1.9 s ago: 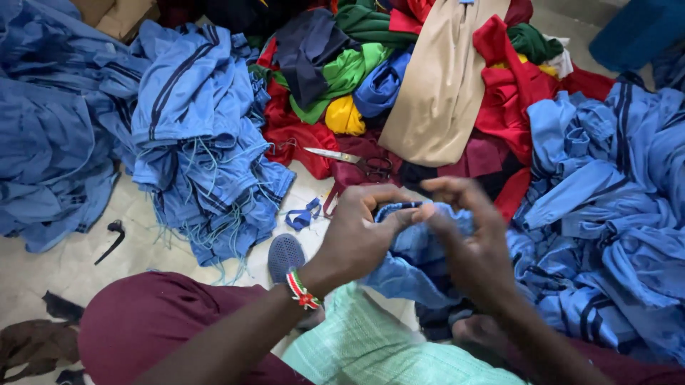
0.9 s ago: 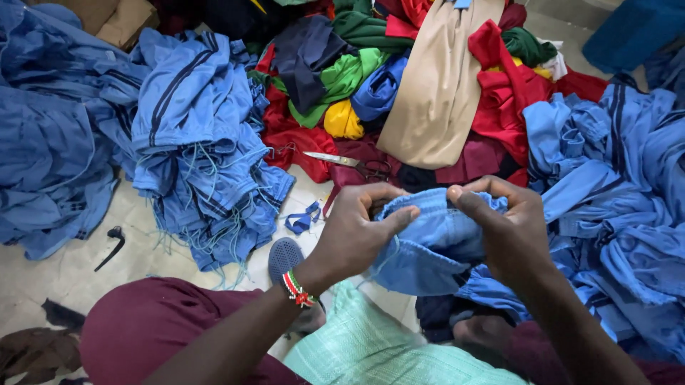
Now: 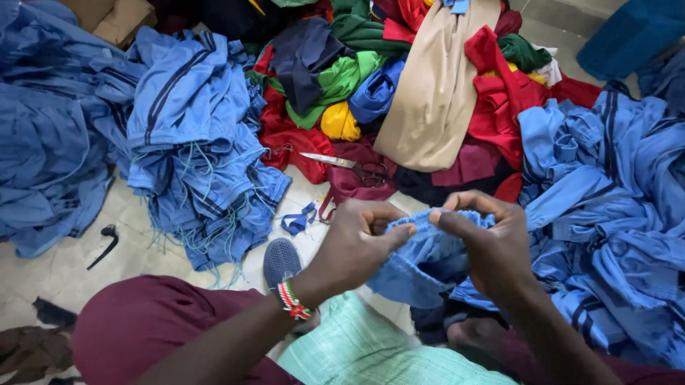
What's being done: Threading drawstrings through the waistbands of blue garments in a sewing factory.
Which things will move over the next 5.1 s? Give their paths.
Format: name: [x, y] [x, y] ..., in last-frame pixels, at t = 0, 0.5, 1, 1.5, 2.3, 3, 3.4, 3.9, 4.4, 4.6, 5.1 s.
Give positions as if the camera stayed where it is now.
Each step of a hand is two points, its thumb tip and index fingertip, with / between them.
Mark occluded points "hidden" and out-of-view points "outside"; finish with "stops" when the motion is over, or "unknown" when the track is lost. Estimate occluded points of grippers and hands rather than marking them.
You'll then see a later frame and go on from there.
blue track trousers with navy stripes: [424, 260] [428, 266] [432, 226] [419, 238] [421, 263] [421, 264] [416, 282] [418, 222] [408, 256] [429, 225] [420, 271]
curved metal threading needle: hidden hidden hidden hidden hidden hidden [394, 217] [416, 184] [427, 211] [486, 207] [445, 231]
left hand: [417, 233]/[424, 232] [440, 238]/[419, 262] [426, 214]/[403, 245] [414, 206]/[392, 227] [413, 230]/[421, 209] [408, 248]/[416, 222] [412, 231]/[422, 219] [429, 223]/[431, 185] [419, 202]/[428, 228] [429, 226]/[424, 193] [445, 282]/[431, 272]
right hand: [426, 220]/[438, 214] [491, 191]/[423, 235] [434, 231]/[448, 198] [429, 256]/[425, 193] [403, 233]/[409, 208] [414, 241]/[418, 223] [435, 228]/[444, 234] [439, 192]/[440, 204] [452, 189]/[431, 184] [487, 180]/[440, 175] [475, 191]/[458, 212]

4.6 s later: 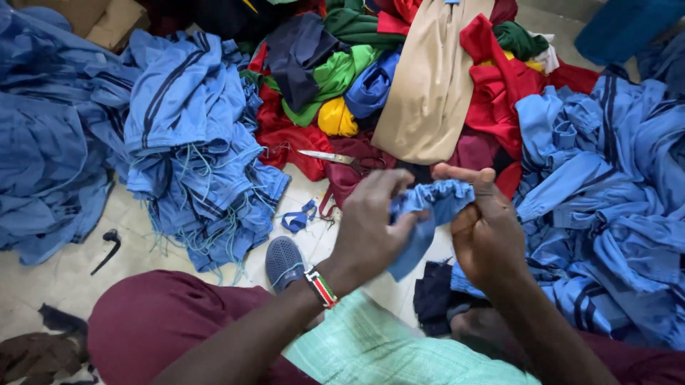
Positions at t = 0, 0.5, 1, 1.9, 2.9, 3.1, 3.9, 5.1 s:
blue track trousers with navy stripes: [426, 214] [419, 261] [435, 233] [383, 219] [416, 220] [393, 219] [405, 255] [393, 237]
curved metal threading needle: [482, 195] [443, 220] [513, 199] hidden hidden hidden hidden hidden
light blue drawstring cord: [291, 268] [291, 268] [476, 209] [396, 208] hidden hidden [287, 257] [307, 235]
left hand: [426, 215]/[419, 182] [443, 270]/[429, 261] [431, 245]/[393, 259] [411, 260]/[416, 246] [395, 201]/[380, 197] [340, 171]/[345, 176] [385, 206]/[386, 223] [307, 243]/[308, 245]
right hand: [482, 167]/[436, 164] [472, 179]/[456, 200] [564, 156]/[552, 165] [407, 224]/[441, 220] [448, 211]/[465, 206] [439, 246]/[445, 251] [451, 240]/[470, 234] [366, 175]/[368, 163]

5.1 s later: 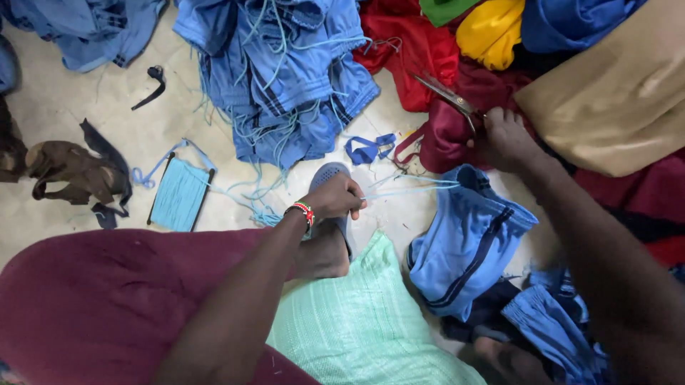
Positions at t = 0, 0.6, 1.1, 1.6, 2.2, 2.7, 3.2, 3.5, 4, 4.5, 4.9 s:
blue track trousers with navy stripes: [469, 244] [469, 244] [469, 244] [469, 244] [453, 261] [496, 198] outside outside stops
metal scissors: [468, 112] [432, 298] [391, 226] [475, 101] [472, 120] stops
curved metal threading needle: hidden hidden hidden hidden hidden [512, 317] [558, 363] outside outside outside outside
light blue drawstring cord: [369, 197] [369, 202] [279, 224] [318, 232] [479, 221] [428, 312] [401, 317] outside outside outside outside
left hand: [364, 205]/[364, 204] [357, 194]/[362, 210] [361, 193]/[364, 205] [433, 243]/[434, 245] [478, 197]/[483, 204] [548, 146]/[552, 109] outside [561, 333]/[556, 286] outside outside outside
right hand: [477, 143]/[491, 128] [460, 303]/[462, 313] [387, 229]/[416, 220] [483, 144]/[512, 115] [458, 230]/[496, 241] [464, 314]/[507, 314] [465, 290]/[520, 287] [574, 338]/outside outside outside outside

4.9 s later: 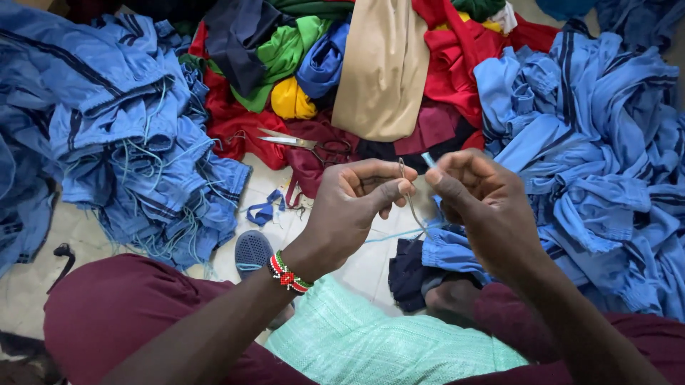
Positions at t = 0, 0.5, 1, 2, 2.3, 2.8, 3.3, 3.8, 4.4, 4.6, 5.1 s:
curved metal threading needle: [409, 198] [406, 211] hidden hidden hidden [370, 235] [374, 208] [366, 207] [379, 202] [390, 208] [386, 213]
light blue drawstring cord: [430, 166] [432, 172] [422, 233] [416, 202] [414, 189] [394, 192] [390, 200] [400, 194] [395, 200] [409, 196] [447, 212]
left hand: [409, 185]/[413, 170] [412, 191]/[414, 178] [361, 162]/[365, 157] [312, 213]/[313, 214] [389, 197]/[418, 197] [381, 208]/[393, 205] [387, 213]/[391, 210] [394, 211]/[398, 205] [395, 212]/[390, 197] [393, 211]/[404, 196] [404, 216]/[420, 215]
right hand: [432, 176]/[430, 177] [431, 179]/[421, 165] [500, 131]/[496, 122] unknown

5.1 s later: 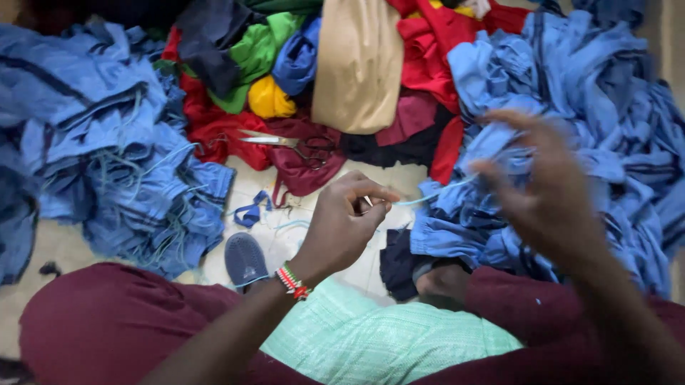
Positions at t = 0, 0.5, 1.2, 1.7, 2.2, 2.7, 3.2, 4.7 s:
blue track trousers with navy stripes: hidden hidden [567, 134] [209, 56] [277, 213] [373, 208] [348, 202] [324, 233]
curved metal threading needle: [369, 202] hidden hidden [428, 224] [382, 19] [388, 72] [351, 82] [341, 192]
light blue drawstring cord: [428, 196] [386, 249] [355, 244] [367, 267] [322, 261] [295, 286] hidden [403, 173]
left hand: [387, 203]/[402, 201] [518, 167]/[515, 159] [508, 119]/[503, 111] [156, 17]/outside [321, 138]/[304, 166] [307, 185]/[324, 160] [275, 167]/[304, 151] [307, 230]/[336, 185]
right hand: [467, 168]/[471, 138] [441, 239]/[445, 244] [404, 257]/[417, 257] [446, 215]/[470, 229] [374, 153]/[399, 101] [384, 142]/[409, 132] [377, 138]/[407, 144] [356, 183]/[368, 192]

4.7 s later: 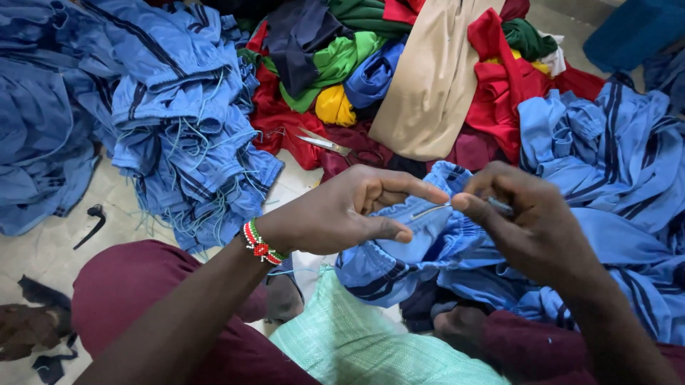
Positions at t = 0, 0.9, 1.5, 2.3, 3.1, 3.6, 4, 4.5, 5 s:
blue track trousers with navy stripes: [417, 244] [410, 235] [421, 223] [430, 229] [436, 224] [434, 202] [411, 222] [422, 231] [432, 221]
light blue drawstring cord: [499, 205] hidden hidden hidden hidden [340, 243] hidden hidden hidden
left hand: [417, 237]/[451, 202] [403, 188]/[416, 172] [426, 176]/[416, 175] [436, 177]/[408, 202] [429, 172]/[424, 176] [368, 180]/[397, 170] [421, 183]/[423, 186] [428, 200]/[397, 216] [428, 194]/[422, 205]
right hand: [454, 205]/[459, 216] [402, 182]/[403, 162] [442, 169]/[450, 160] [522, 147]/[424, 183] [459, 172]/[485, 181] [471, 172]/[480, 173] [416, 188]/[443, 166] [461, 180]/[478, 196] [477, 165]/[494, 184]

